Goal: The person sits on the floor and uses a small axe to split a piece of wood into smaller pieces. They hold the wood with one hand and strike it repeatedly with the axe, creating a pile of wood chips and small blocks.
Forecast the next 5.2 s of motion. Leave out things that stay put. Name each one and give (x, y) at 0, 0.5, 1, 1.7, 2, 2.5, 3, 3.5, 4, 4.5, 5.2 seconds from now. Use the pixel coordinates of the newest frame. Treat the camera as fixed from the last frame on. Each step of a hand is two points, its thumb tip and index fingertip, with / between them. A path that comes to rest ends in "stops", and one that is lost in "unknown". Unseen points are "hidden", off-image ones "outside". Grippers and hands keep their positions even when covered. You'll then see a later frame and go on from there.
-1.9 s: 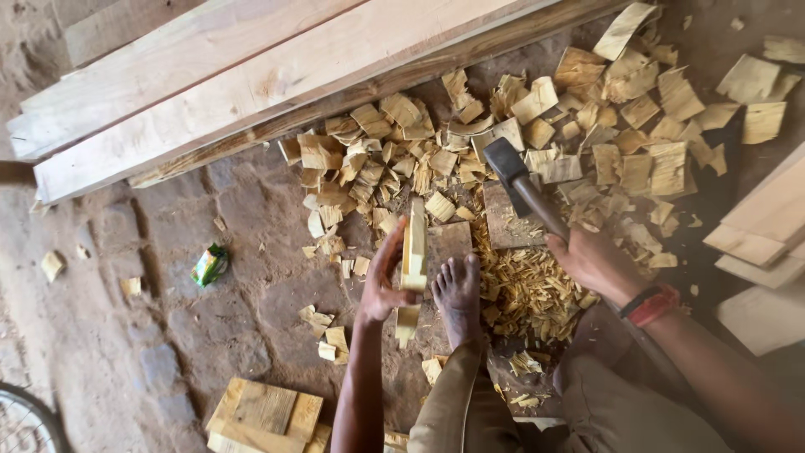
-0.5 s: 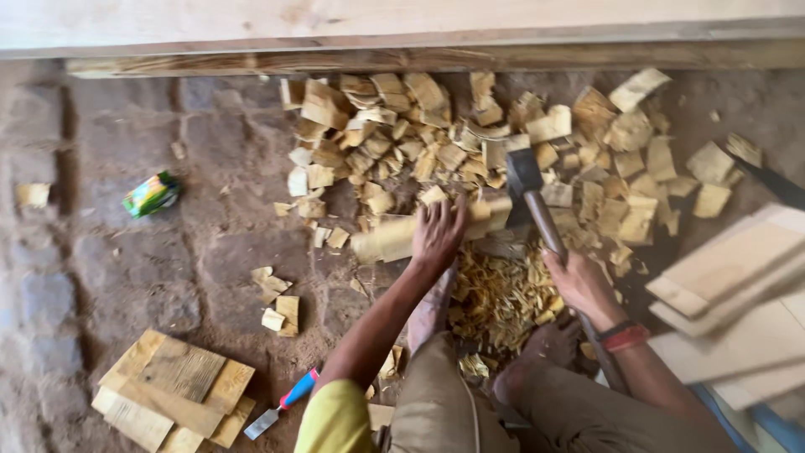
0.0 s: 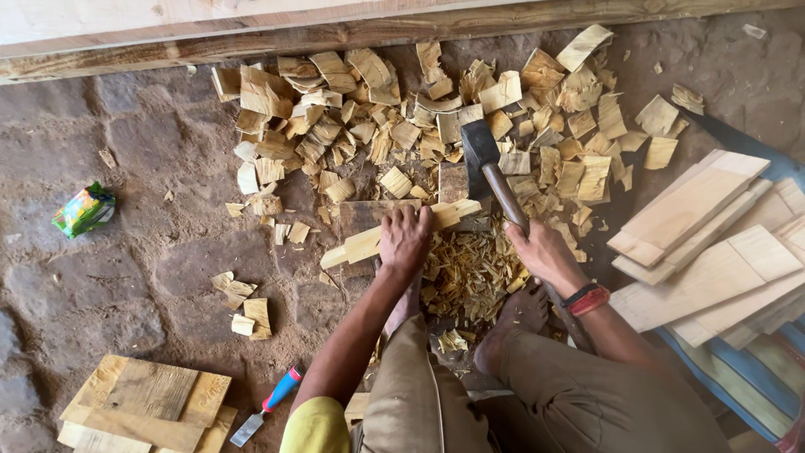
small axe (adze) with dark head and wooden handle: (502, 191) (510, 196) (507, 162) (503, 180) (524, 155) (512, 186) (496, 184) (507, 175) (544, 144) (591, 118) (583, 124)
short yellowish wooden board with notched ends: (400, 233) (395, 215) (394, 217) (400, 222) stops
left hand: (417, 227)/(422, 208) (414, 223)/(412, 175) (415, 219)/(417, 178) (419, 209)/(418, 178) (422, 214)/(421, 180) (421, 213)/(420, 185) (427, 227)/(419, 182) (421, 216)/(420, 179) (421, 219)/(418, 183) (419, 223)/(417, 184) (420, 225)/(417, 186)
right hand: (510, 226)/(522, 243) (517, 236)/(517, 242) (526, 220)/(527, 231) (518, 227)/(523, 243) (536, 215)/(538, 227) (520, 228)/(522, 241) (508, 224)/(518, 239) (520, 225)/(527, 243) (549, 215)/(551, 229) (589, 200)/(588, 219) (578, 206)/(574, 220)

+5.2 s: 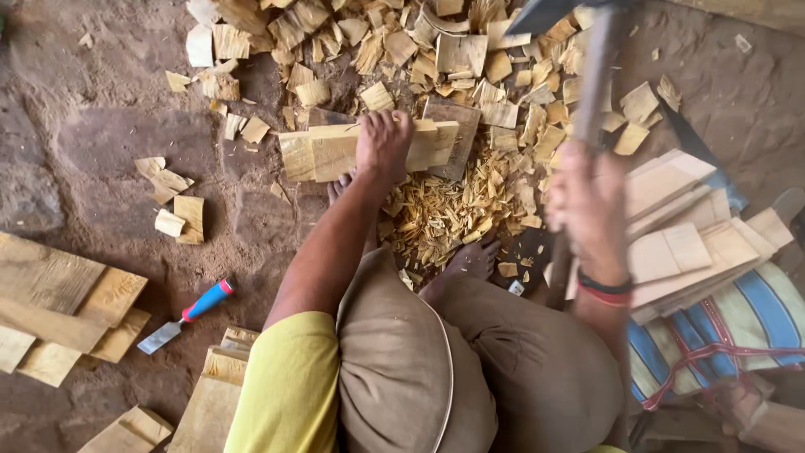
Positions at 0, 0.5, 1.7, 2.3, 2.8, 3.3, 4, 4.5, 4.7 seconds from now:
small axe (adze) with dark head and wooden handle: (595, 76) (602, 80) (551, 119) (516, 150) (493, 136) (489, 130) (504, 142) (476, 146) (550, 125)
left hand: (388, 159)/(395, 115) (392, 164)/(394, 112) (390, 168)/(395, 115) (391, 153)/(398, 112) (393, 150)/(391, 115) (382, 144)/(389, 108) (382, 153)/(390, 102) (378, 154)/(384, 108) (392, 167)/(383, 112)
right hand: (564, 161)/(554, 177) (578, 163)/(568, 179) (538, 187)/(531, 201) (509, 205)/(504, 217) (486, 189)/(482, 200) (479, 177)/(476, 193) (500, 191)/(495, 202) (470, 191)/(467, 202) (539, 172)/(528, 189)

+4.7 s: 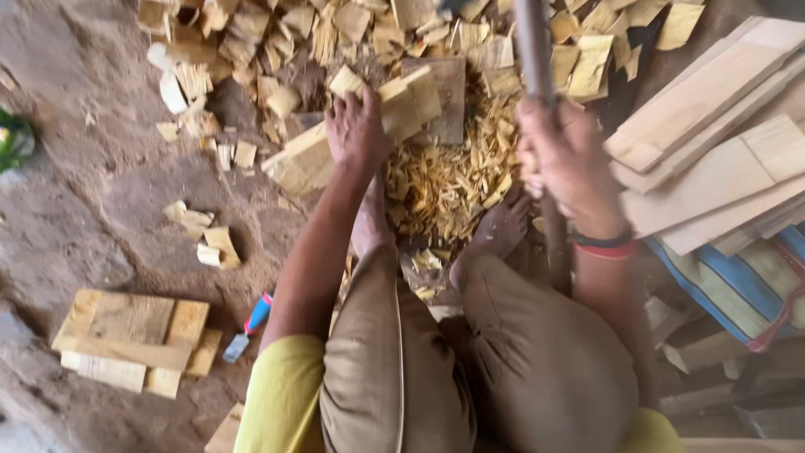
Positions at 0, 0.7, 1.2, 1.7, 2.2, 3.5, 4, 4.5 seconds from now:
small axe (adze) with dark head and wooden handle: (535, 50) (538, 39) (519, 60) (483, 77) (465, 124) (486, 77) (460, 131) (465, 81)
left hand: (395, 143)/(369, 87) (384, 143)/(371, 93) (393, 137)/(372, 85) (376, 138)/(376, 98) (383, 149)/(367, 95) (376, 138)/(375, 100) (382, 150)/(367, 99) (378, 141)/(366, 84)
right hand: (533, 112)/(528, 134) (529, 96)/(527, 116) (527, 127)/(518, 147) (490, 139)/(488, 152) (465, 163)/(470, 179) (490, 137)/(484, 143) (460, 172)/(464, 185) (476, 135)/(478, 155)

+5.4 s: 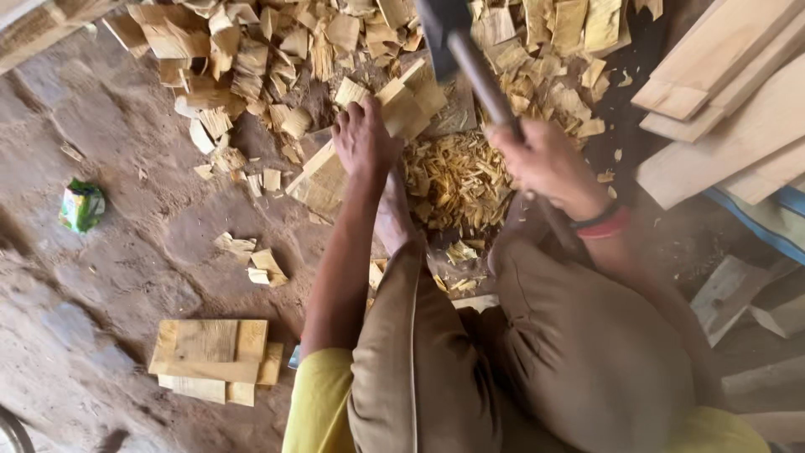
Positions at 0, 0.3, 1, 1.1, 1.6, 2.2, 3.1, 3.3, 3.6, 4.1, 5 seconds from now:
small axe (adze) with dark head and wooden handle: (479, 76) (466, 59) (451, 97) (470, 113) (455, 93) (489, 81) (482, 65) (483, 67) (486, 68) (490, 73) outside
short yellowish wooden board with notched ends: (365, 138) (364, 138) (364, 146) (363, 140) (366, 140) (369, 128) (320, 196) (331, 192) (376, 123) stops
left hand: (403, 139)/(370, 96) (404, 143)/(370, 103) (402, 144)/(372, 99) (402, 145)/(371, 96) (398, 145)/(373, 93) (418, 141)/(387, 67) (327, 213)/(310, 125) (341, 195)/(340, 115) (392, 107)/(393, 72) (399, 118)/(386, 95) (390, 128)/(380, 82)
right hand: (499, 137)/(498, 148) (482, 110)/(493, 133) (466, 136)/(483, 160) (477, 153)/(491, 172) (473, 137)/(484, 159) (499, 127)/(510, 148) (495, 105)/(510, 112) (495, 109)/(510, 122) (496, 109)/(515, 135) (500, 115)/(515, 137) (530, 84)/(528, 111)

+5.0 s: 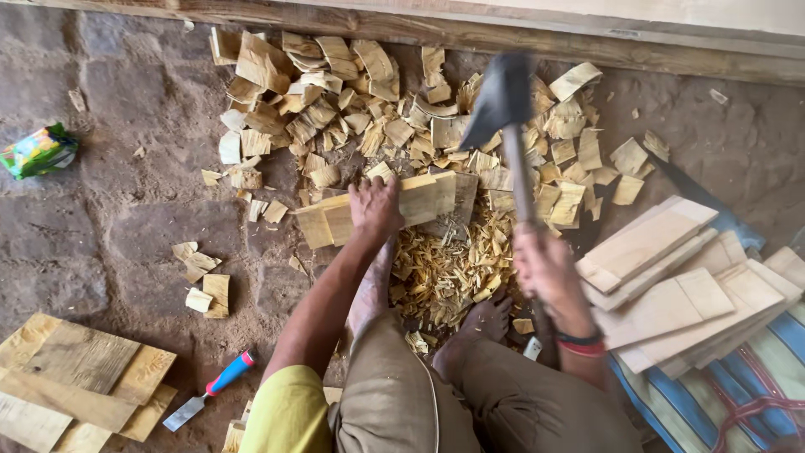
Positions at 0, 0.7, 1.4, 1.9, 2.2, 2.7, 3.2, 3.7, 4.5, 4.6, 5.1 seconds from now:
small axe (adze) with dark head and wooden handle: (518, 166) (484, 204) (483, 201) (466, 227) (484, 215) (485, 191) (505, 167) (541, 147) (489, 185) (499, 176) (490, 192)
right hand: (524, 231)/(514, 249) (494, 242)/(490, 260) (486, 244)/(484, 264) (469, 268)/(468, 281) (490, 253)/(484, 262) (494, 227)/(495, 245) (509, 216)/(508, 235) (539, 210)/(533, 226) (498, 226)/(498, 239) (503, 222)/(501, 235) (494, 229)/(490, 239)

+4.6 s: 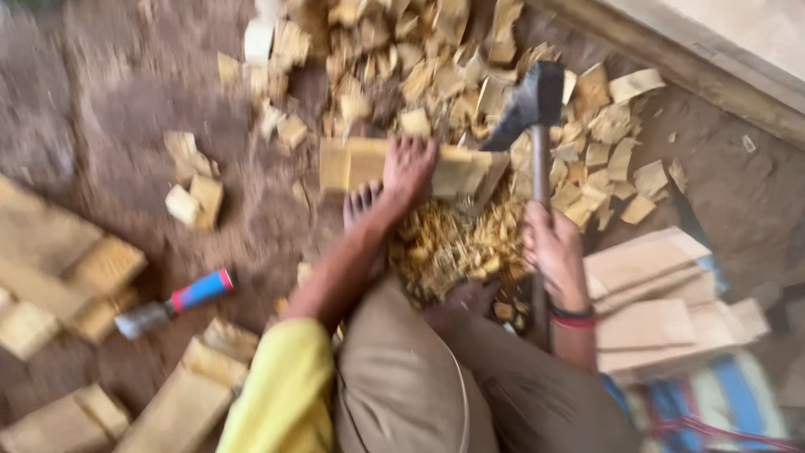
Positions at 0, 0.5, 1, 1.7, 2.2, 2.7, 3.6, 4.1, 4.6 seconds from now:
small axe (adze) with dark head and wooden handle: (540, 161) (524, 175) (596, 149) (640, 159) (612, 175) (549, 165) (662, 142) (622, 148) (531, 186)
short yellowish wooden board with notched ends: (404, 169) (400, 169) (400, 171) (391, 165) stops
left hand: (415, 174)/(431, 136) (413, 177)/(429, 145) (406, 173)/(424, 155) (402, 174)/(417, 143) (399, 169)/(416, 135) (398, 173)/(412, 138) (400, 176)/(413, 140) (403, 180)/(419, 134) (401, 171)/(418, 138)
right hand: (529, 209)/(520, 221) (518, 213)/(508, 222) (574, 214)/(565, 226) (605, 220)/(589, 231) (588, 228)/(569, 236) (536, 206)/(523, 215) (610, 212)/(593, 221) (593, 209)/(574, 222) (519, 223)/(509, 238)

